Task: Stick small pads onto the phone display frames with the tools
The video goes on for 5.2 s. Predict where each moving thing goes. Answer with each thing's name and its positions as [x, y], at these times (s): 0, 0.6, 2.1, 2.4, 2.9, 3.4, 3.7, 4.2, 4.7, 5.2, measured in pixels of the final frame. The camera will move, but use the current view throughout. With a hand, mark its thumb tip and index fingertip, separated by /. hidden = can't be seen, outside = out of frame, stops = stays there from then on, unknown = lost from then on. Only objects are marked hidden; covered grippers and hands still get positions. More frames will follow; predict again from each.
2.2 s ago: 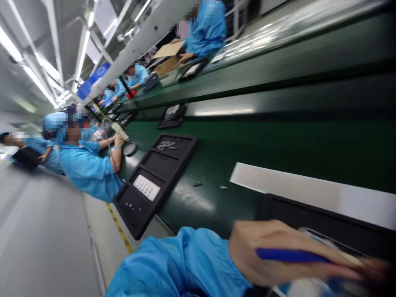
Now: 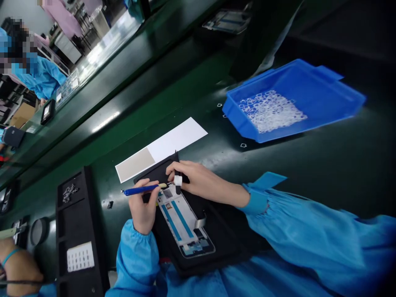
blue pen-like tool with cream tip: [145, 189] [150, 191] [128, 206] [172, 203] [168, 201] [157, 165] stops
black tweezers with white wrap: [178, 181] [180, 184] [177, 184] [178, 183] [204, 152] [162, 135] [159, 134] stops
left hand: [157, 187]/[149, 181] [161, 188]/[157, 183] [139, 193]/[146, 194] [158, 198]/[166, 188] [156, 192]/[164, 179] [154, 165]/[153, 154] [155, 164]/[154, 154] [157, 164]/[155, 154] stops
right hand: [178, 180]/[167, 177] [179, 181]/[171, 179] [181, 181]/[168, 178] [180, 181]/[168, 177] [187, 147]/[177, 147] [152, 137]/[157, 143] stops

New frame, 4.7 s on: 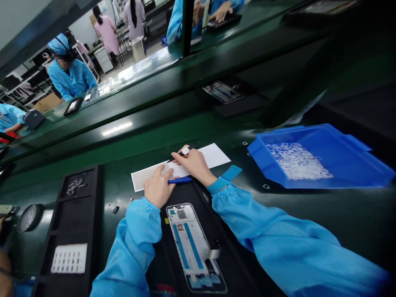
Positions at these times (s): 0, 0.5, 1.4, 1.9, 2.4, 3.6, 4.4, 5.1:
blue pen-like tool with cream tip: [175, 181] [174, 181] [172, 179] [169, 175] [168, 173] [165, 174] stops
black tweezers with white wrap: [183, 152] [182, 151] [180, 151] [194, 145] [211, 157] [213, 188] stops
left hand: [174, 179]/[173, 169] [175, 178]/[173, 169] [170, 179]/[172, 169] [166, 173]/[169, 166] stops
right hand: [172, 155]/[177, 157] [172, 154]/[177, 157] [172, 153]/[176, 156] [179, 139]/[187, 145] [195, 149]/[201, 156] [199, 184]/[203, 187] [196, 184]/[201, 186] [195, 184]/[201, 186]

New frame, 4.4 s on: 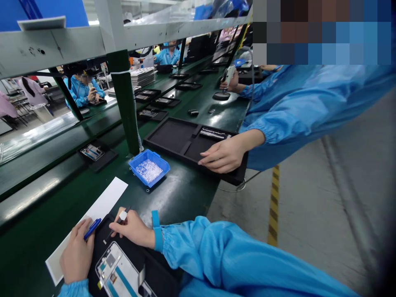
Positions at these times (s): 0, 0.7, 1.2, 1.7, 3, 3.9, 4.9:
blue pen-like tool with cream tip: [90, 231] [90, 232] [92, 230] hidden [102, 252] [102, 251] [106, 248]
black tweezers with white wrap: [121, 219] [120, 219] [123, 219] hidden [123, 233] stops
right hand: [108, 225]/[116, 223] [107, 225]/[116, 223] [105, 223]/[116, 223] [108, 226]/[120, 232] [112, 238]/[121, 243] stops

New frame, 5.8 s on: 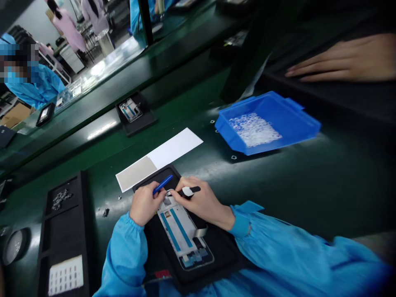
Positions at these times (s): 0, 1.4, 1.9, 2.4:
blue pen-like tool with cream tip: [160, 186] hidden hidden [81, 239]
black tweezers with white wrap: [186, 191] outside [298, 13] [248, 202]
black tray with phone display frame: [183, 231] hidden hidden [116, 209]
right hand: [174, 188]/[180, 195] outside/[347, 9] [288, 17]/[293, 24] [228, 205]/[209, 197]

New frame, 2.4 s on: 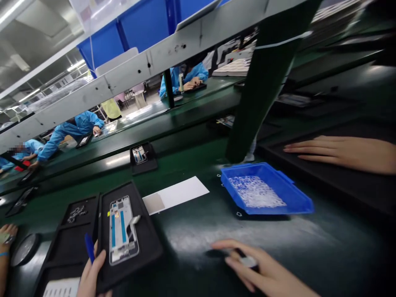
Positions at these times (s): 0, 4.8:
black tweezers with white wrap: [246, 261] outside
right hand: [224, 255]/[212, 249] [357, 180]/[348, 189]

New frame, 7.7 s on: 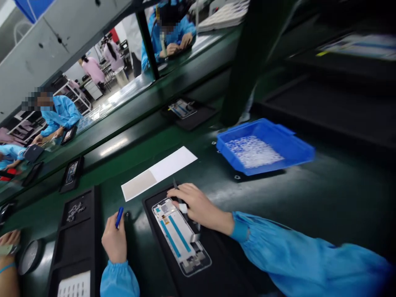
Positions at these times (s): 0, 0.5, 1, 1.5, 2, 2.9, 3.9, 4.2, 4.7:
blue pen-like tool with cream tip: [118, 219] [164, 227] [168, 233] [135, 241] [137, 219] [147, 218] [139, 206] [139, 201] [142, 204]
black tweezers with white wrap: [182, 205] [186, 208] [191, 202] [187, 213] [187, 207] [191, 205] [273, 150] [247, 165] [178, 211]
left hand: [120, 214]/[118, 212] [154, 212]/[163, 200] [165, 214]/[167, 210] [138, 234]/[155, 231] [146, 208]/[151, 214] [158, 210]/[158, 210] [150, 203]/[146, 200] [146, 199]/[139, 198] [153, 204]/[144, 198]
right hand: [174, 198]/[168, 197] [166, 210]/[165, 203] [169, 203]/[171, 197] [164, 211]/[166, 207] [166, 209]/[167, 200] [173, 200]/[173, 193] [255, 143]/[258, 136] [230, 159]/[227, 151] [182, 203]/[168, 201]

